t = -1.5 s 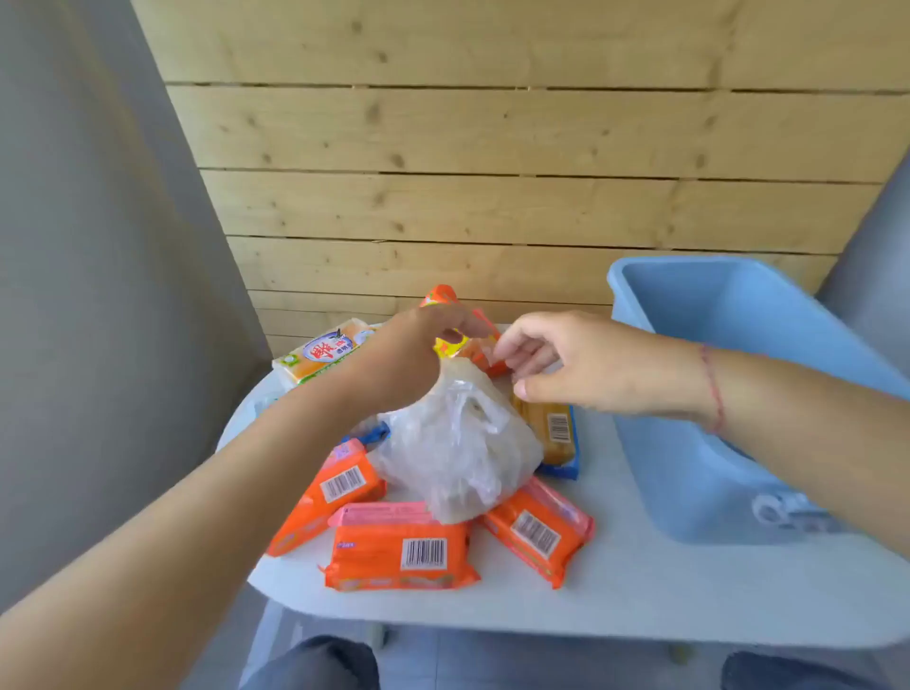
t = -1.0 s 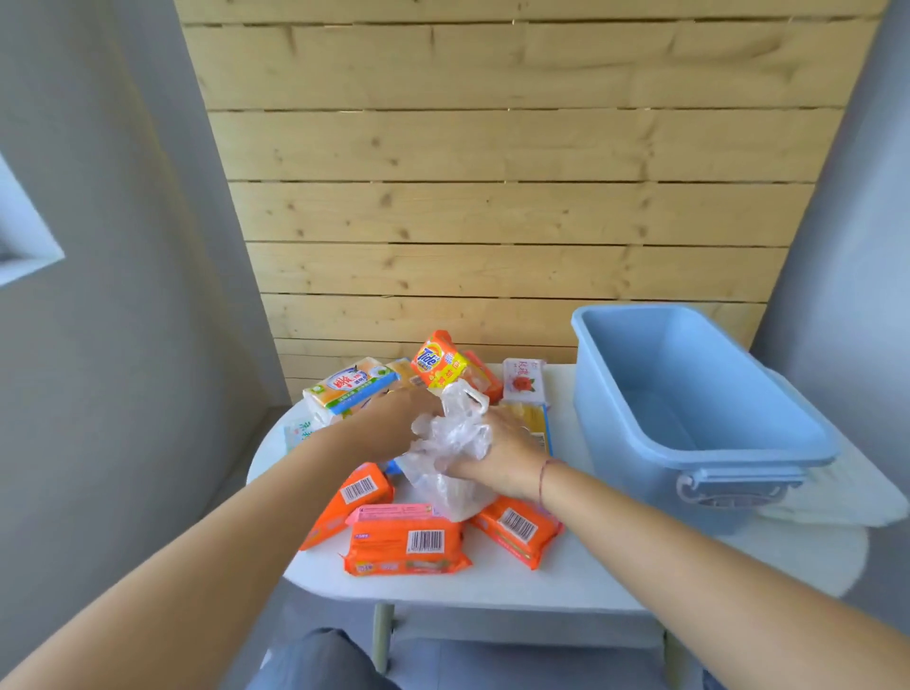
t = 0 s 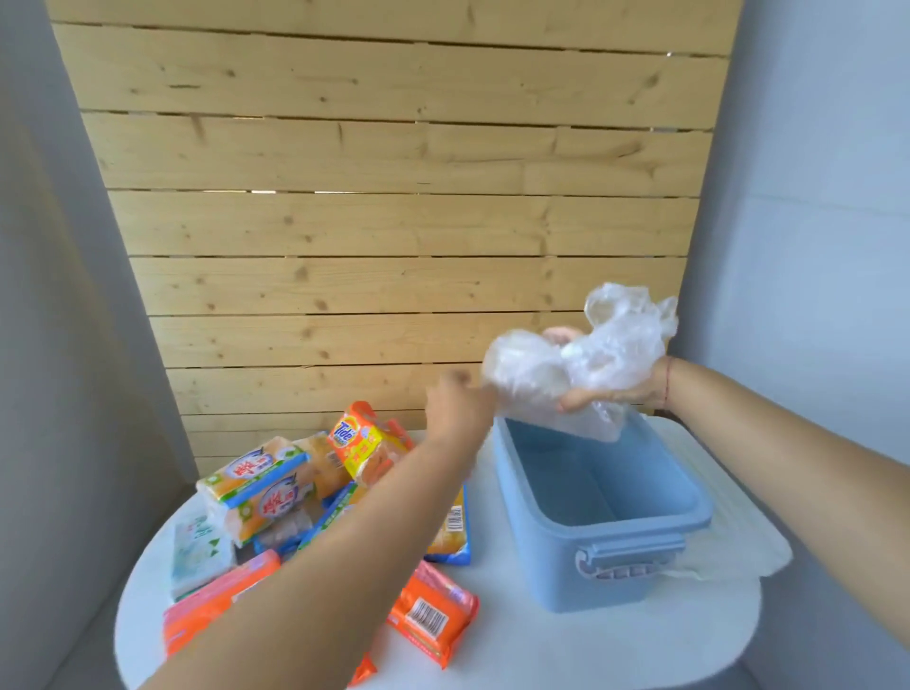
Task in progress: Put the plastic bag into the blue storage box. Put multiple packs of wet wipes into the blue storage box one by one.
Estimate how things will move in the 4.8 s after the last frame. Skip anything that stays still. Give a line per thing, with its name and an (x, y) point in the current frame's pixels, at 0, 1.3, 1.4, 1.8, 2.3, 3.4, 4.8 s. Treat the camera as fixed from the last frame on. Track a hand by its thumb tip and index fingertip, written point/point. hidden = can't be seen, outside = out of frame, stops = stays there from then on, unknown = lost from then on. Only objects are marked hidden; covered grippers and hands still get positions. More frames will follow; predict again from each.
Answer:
translucent plastic bag: (576, 367) (529, 456) (525, 459) (512, 463) (526, 461) (529, 440) (529, 440)
yellow and blue twin pack: (256, 487) (256, 487) (256, 487) (256, 487) (256, 487) (521, 380) (533, 511)
left hand: (499, 396)/(487, 393) (508, 472)/(509, 445) (508, 471)/(509, 445) (507, 471)/(504, 446) (362, 445)/(338, 412) (537, 426)/(513, 313) (501, 449)/(467, 409)
right hand: (550, 415)/(539, 346) (535, 427)/(517, 413) (518, 461)/(506, 438) (509, 518)/(513, 437) (528, 438)/(519, 415) (526, 436)/(508, 350) (531, 519)/(508, 489)

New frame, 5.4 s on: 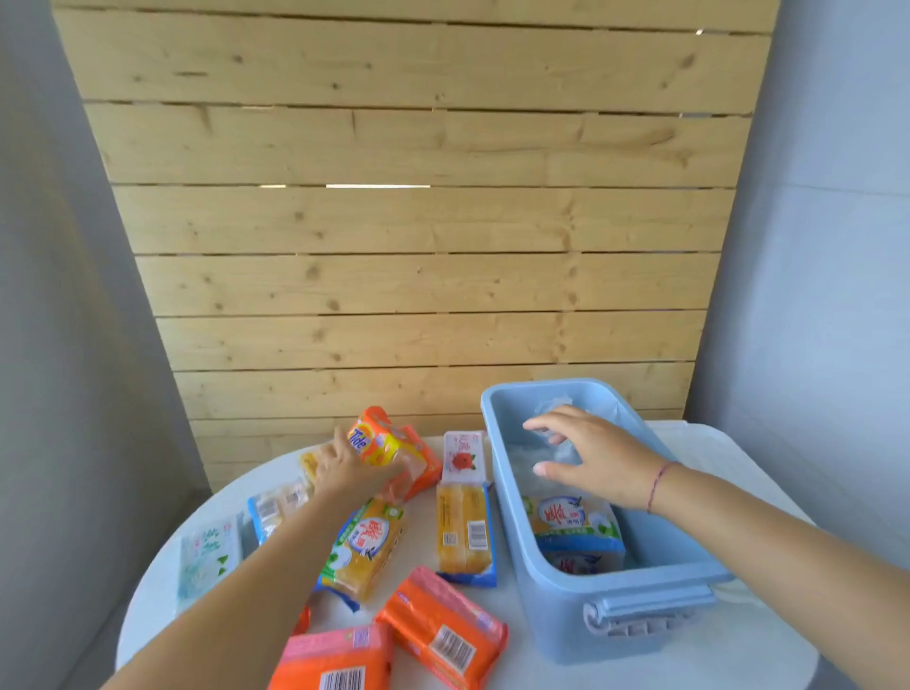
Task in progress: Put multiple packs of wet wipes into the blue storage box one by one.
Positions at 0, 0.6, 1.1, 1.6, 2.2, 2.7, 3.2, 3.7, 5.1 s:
orange and yellow Tide pack: (384, 447) (382, 440) (523, 418) (603, 528) (591, 562) (578, 564) (586, 562) stops
orange and pink pack: (442, 629) (442, 629) (442, 629) (442, 629) (442, 629) (442, 629) (442, 629) (464, 637) (612, 438)
left hand: (414, 450)/(342, 427) (388, 428)/(377, 448) (514, 396)/(516, 406) (527, 479)/(504, 427) (521, 476)/(500, 423) (518, 478)/(500, 427) (433, 579)/(447, 503) (451, 652)/(482, 573) (566, 491)/(527, 437)
right hand: (531, 464)/(518, 421) (524, 456)/(512, 405) (532, 461)/(499, 362) (617, 564)/(594, 515) (620, 563)/(587, 551) (600, 555)/(576, 548) (564, 536)/(550, 516) (554, 515)/(542, 491) (618, 487)/(595, 435)

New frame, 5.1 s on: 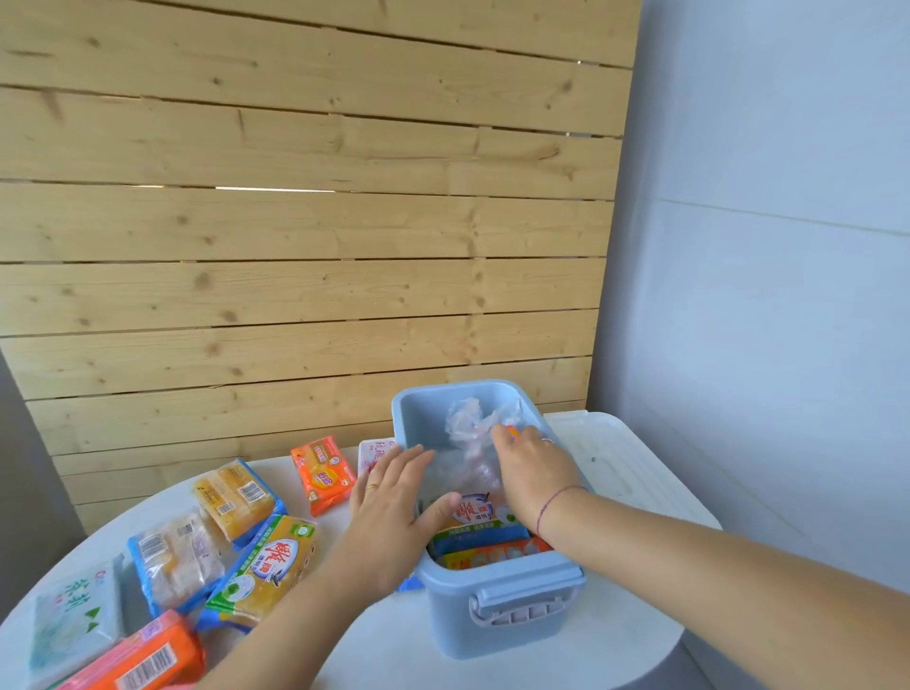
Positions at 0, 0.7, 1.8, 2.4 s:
orange and pink pack: (512, 432) (507, 462) (543, 532) (533, 506)
left hand: (466, 488)/(434, 439) (442, 489)/(439, 453) (437, 487)/(447, 457) (439, 497)/(455, 462)
right hand: (521, 478)/(500, 431) (528, 511)/(508, 469) (474, 494)/(501, 451) (552, 490)/(524, 472)

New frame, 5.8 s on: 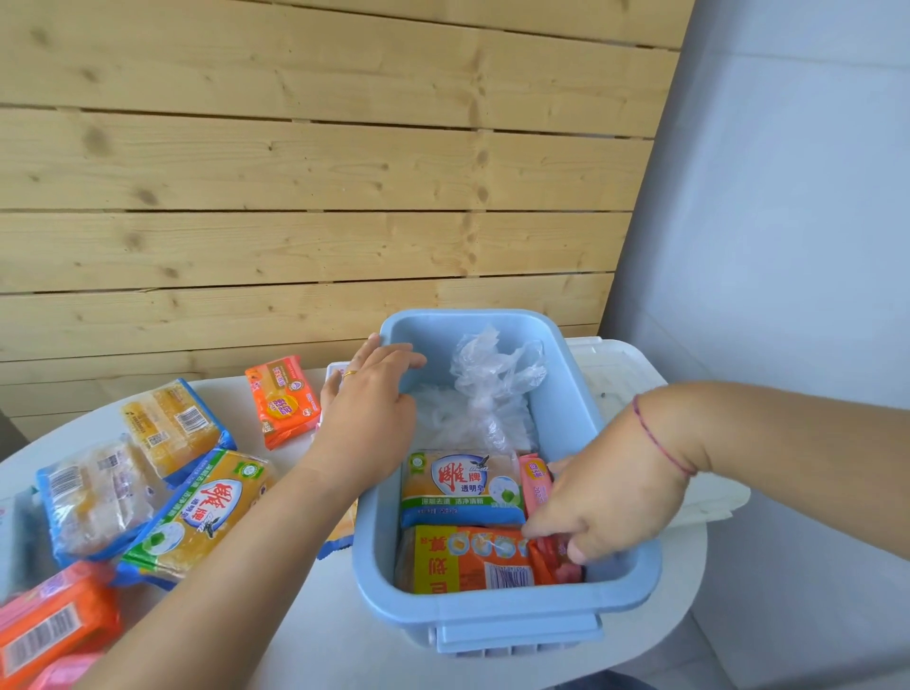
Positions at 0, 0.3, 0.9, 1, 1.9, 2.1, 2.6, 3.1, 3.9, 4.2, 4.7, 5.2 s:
orange and pink pack: (64, 674) (64, 674) (64, 674) (64, 674) (103, 480) (433, 333) (445, 379) (402, 361) stops
orange and pink pack: (51, 623) (51, 623) (51, 623) (51, 623) (83, 618) (102, 549) (275, 404) (326, 353) (450, 392) (450, 392) (447, 394) (418, 373)
yellow pack with blue edges: (341, 529) (341, 529) (341, 529) (341, 529) (341, 529) (341, 529) (341, 529) (341, 529) (341, 529) (341, 529) (325, 477) (339, 257)
left hand: (387, 390)/(421, 347) (388, 390)/(422, 348) (336, 394)/(359, 357) (235, 451)/(244, 408) (79, 668)/(45, 597) (90, 620)/(42, 527) (282, 442)/(236, 365) (325, 391)/(302, 309) (377, 345)/(389, 312) (372, 349)/(380, 320) (354, 477)/(328, 475) (397, 335)/(399, 251)

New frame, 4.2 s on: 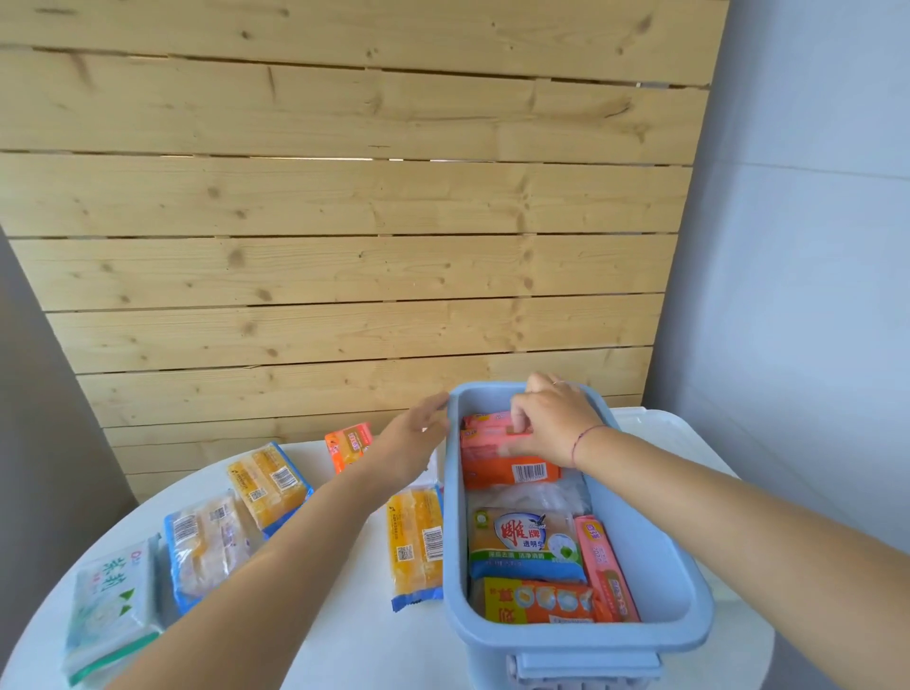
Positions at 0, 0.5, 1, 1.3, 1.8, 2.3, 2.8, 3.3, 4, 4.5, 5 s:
orange and pink pack: (509, 457) (508, 457) (495, 440) stops
yellow pack with blue edges: (418, 545) (417, 524) (498, 373) (547, 457) (512, 490) (504, 486) stops
yellow, green and blue pack: (293, 584) (293, 584) (293, 584) (293, 584) (293, 584) (288, 564) (529, 429) (523, 510) (517, 527) stops
yellow pack with blue edges: (270, 487) (270, 487) (270, 487) (270, 487) (270, 487) (270, 487) (270, 487) (270, 487) (275, 479) (260, 469) (303, 478)
left hand: (443, 418)/(447, 393) (424, 534)/(399, 533) (474, 407)/(474, 341) (509, 446)/(482, 378) (485, 436)/(466, 389) (331, 550)/(291, 518) (512, 459)/(527, 362) (459, 442)/(456, 410) (299, 472)/(256, 468) (313, 476)/(282, 450) (325, 504)/(282, 477)
right hand: (499, 450)/(517, 430) (517, 451)/(524, 431) (490, 399)/(489, 315) (526, 448)/(520, 417) (507, 477)/(510, 450) (506, 438)/(513, 436) (500, 425)/(496, 386) (520, 497)/(526, 452) (512, 466)/(537, 465) (503, 467)/(519, 470) (506, 483)/(514, 474)

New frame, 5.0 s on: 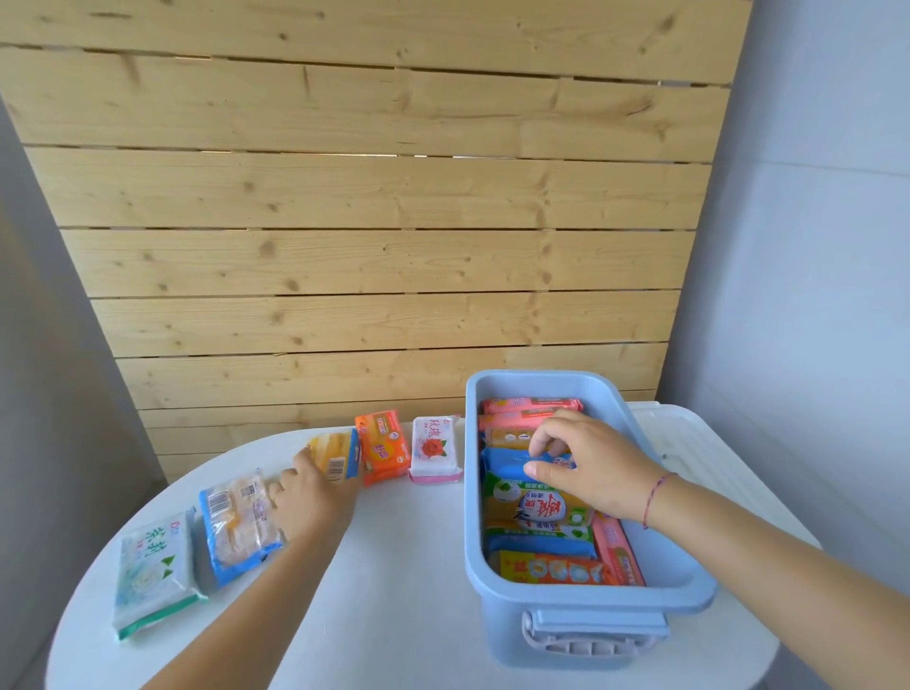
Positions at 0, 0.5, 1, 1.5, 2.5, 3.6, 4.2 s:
yellow pack with blue edges: (330, 458) (571, 455) (549, 518) (542, 501) stops
pale pack with blue edges: (240, 524) (240, 524) (240, 524) (229, 504) (549, 511) (556, 535) (556, 535)
white and green pack: (156, 572) (156, 572) (156, 572) (156, 572) (156, 572) (563, 446) (560, 570)
left hand: (350, 483)/(309, 457) (520, 500)/(547, 386) (515, 474)/(507, 418) (275, 517)/(242, 499) (303, 467)/(253, 438) (608, 445)/(538, 387) (487, 487)/(496, 448)
right hand: (525, 465)/(533, 457) (545, 454)/(530, 407) (531, 526)/(546, 475) (515, 505)/(528, 458) (552, 525)/(561, 486) (546, 493)/(537, 418) (579, 567)/(563, 540)

